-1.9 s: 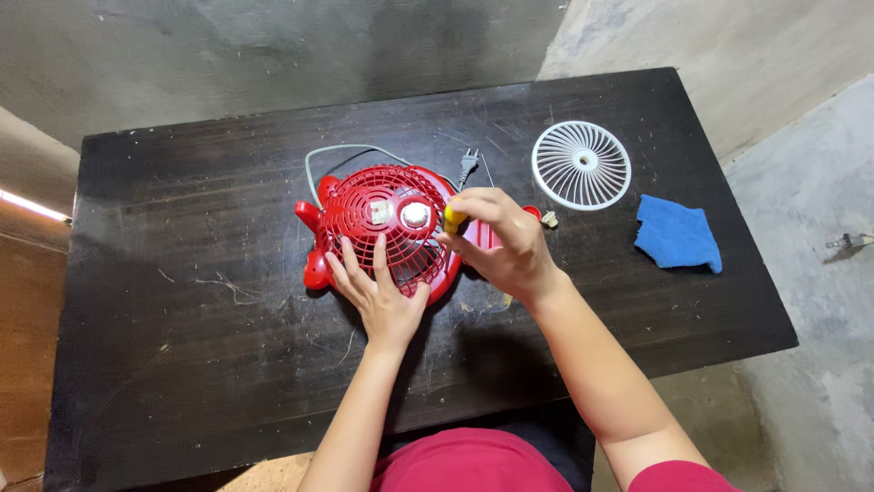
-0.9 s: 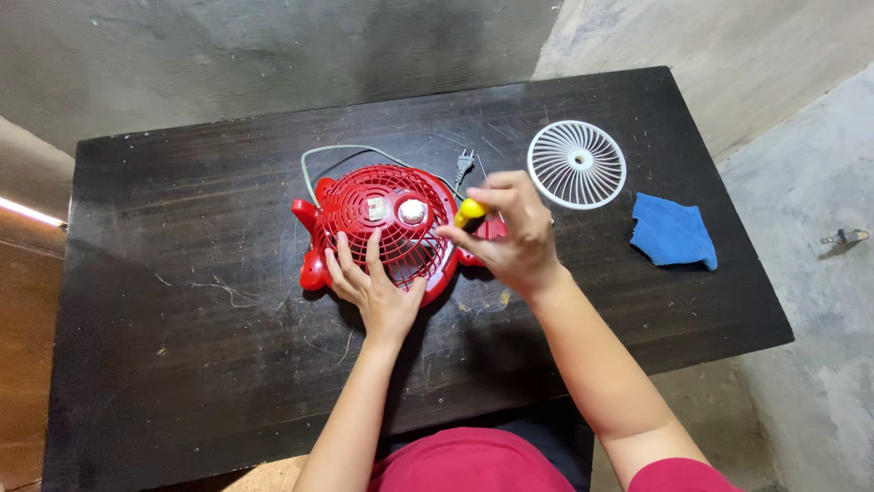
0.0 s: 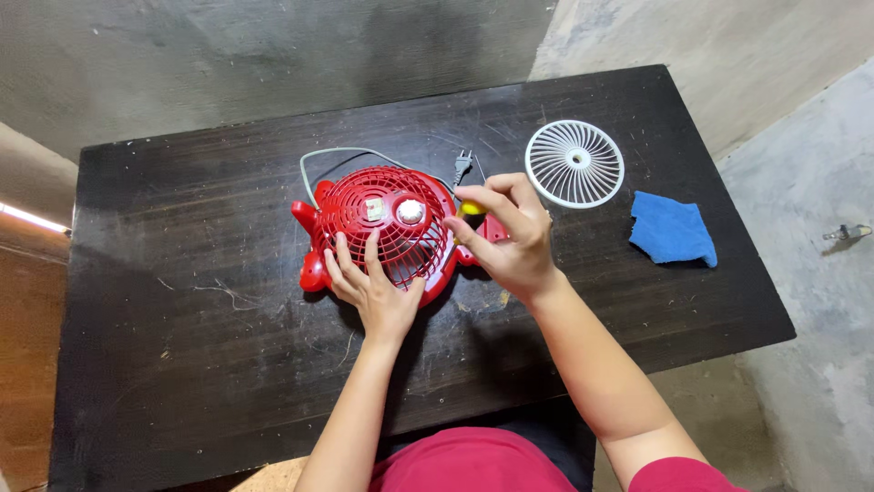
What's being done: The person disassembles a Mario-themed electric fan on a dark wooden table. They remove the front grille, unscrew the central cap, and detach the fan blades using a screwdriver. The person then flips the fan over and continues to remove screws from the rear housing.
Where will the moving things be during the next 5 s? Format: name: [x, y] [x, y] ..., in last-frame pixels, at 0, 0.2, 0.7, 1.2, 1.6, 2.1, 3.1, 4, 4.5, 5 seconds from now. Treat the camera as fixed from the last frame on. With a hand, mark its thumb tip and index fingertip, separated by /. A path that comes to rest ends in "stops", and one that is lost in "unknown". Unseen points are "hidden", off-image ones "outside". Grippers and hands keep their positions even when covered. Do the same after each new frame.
yellow and black screwdriver: [470, 215] [467, 216] [466, 215] [460, 211] [462, 219] [454, 217] [457, 230] [450, 229] stops
right hand: [447, 221]/[462, 184] [460, 225]/[470, 194] [439, 216]/[462, 188] [451, 215]/[475, 194] [441, 215]/[464, 197] [458, 222]/[465, 202] [426, 232]/[448, 206] [433, 236]/[447, 204] [428, 237]/[458, 205] [424, 232]/[453, 200]

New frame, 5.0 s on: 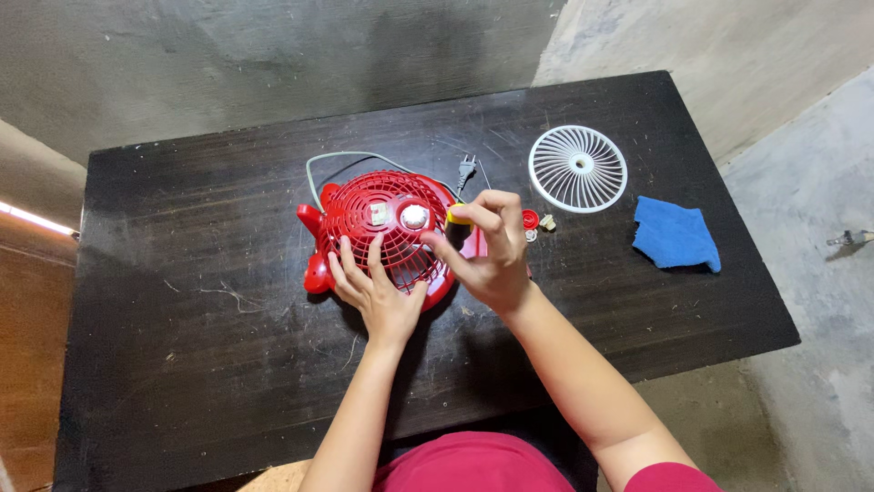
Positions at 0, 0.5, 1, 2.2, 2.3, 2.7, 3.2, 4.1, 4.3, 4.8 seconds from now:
yellow and black screwdriver: [456, 225] [458, 223] [456, 216] [455, 215] [458, 217] [479, 206] [465, 220] [536, 250] [525, 265] [492, 279]
right hand: [428, 235]/[457, 204] [429, 224]/[449, 193] [444, 226]/[459, 193] [439, 224]/[456, 191] [443, 222]/[459, 191] [459, 212]/[480, 182] [460, 234]/[466, 199] [517, 247]/[557, 226] [518, 266]/[556, 253] [483, 282]/[503, 289]

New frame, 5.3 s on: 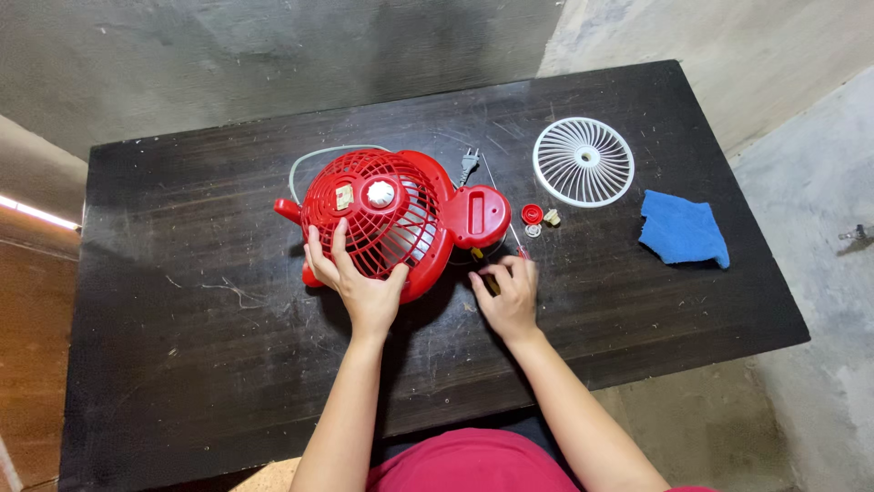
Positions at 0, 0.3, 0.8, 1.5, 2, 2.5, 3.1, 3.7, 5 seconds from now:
red electric fan: [384, 221] [385, 220] [389, 222] [379, 226] [358, 237] [370, 245] [362, 224] [366, 229] [365, 238]
yellow and black screwdriver: [489, 277] [491, 277] [491, 277] [491, 287] [499, 254] [549, 213] [454, 237] [433, 251] [420, 254]
left hand: [404, 267]/[340, 222] [405, 265]/[341, 223] [407, 267]/[343, 223] [396, 273]/[346, 224] [358, 283]/[312, 234] [375, 300]/[341, 252] [403, 239]/[384, 202] [408, 239]/[392, 202] [408, 242]/[391, 203]
right hand: [476, 277]/[484, 272] [451, 263]/[439, 240] [452, 264]/[438, 240] [471, 291]/[486, 284] [500, 266]/[511, 250] [553, 214]/[583, 189] [449, 255]/[465, 203] [428, 268]/[428, 232] [418, 271]/[422, 234]

